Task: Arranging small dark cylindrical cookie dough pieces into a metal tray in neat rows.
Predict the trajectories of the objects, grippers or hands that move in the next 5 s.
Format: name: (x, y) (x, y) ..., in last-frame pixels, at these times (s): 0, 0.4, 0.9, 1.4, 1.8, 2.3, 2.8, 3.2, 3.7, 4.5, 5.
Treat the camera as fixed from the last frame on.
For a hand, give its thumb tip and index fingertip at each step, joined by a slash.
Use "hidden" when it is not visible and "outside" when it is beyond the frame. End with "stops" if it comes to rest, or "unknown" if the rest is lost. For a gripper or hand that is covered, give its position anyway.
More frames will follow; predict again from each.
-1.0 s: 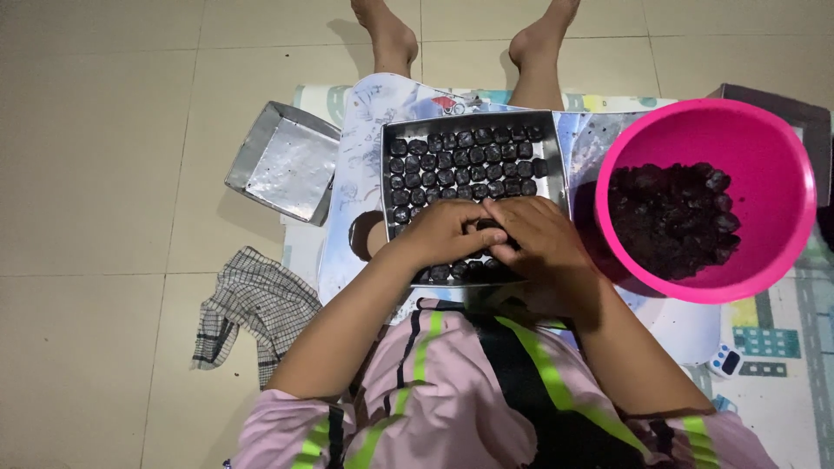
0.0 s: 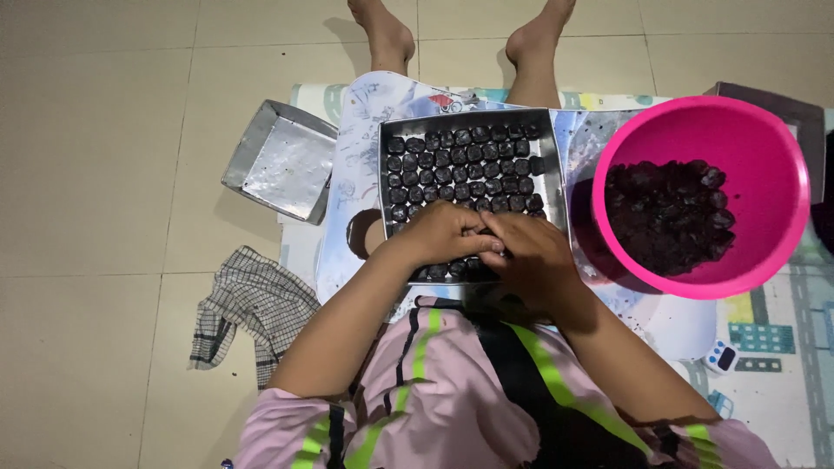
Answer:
left hand: (492, 251)/(475, 247) (496, 243)/(466, 253) (492, 241)/(469, 247) (486, 232)/(472, 236) (489, 243)/(473, 244) (489, 244)/(467, 248) (494, 243)/(475, 249) (490, 243)/(471, 246) (489, 242)/(469, 246) (491, 242)/(473, 245) (489, 234)/(473, 242)

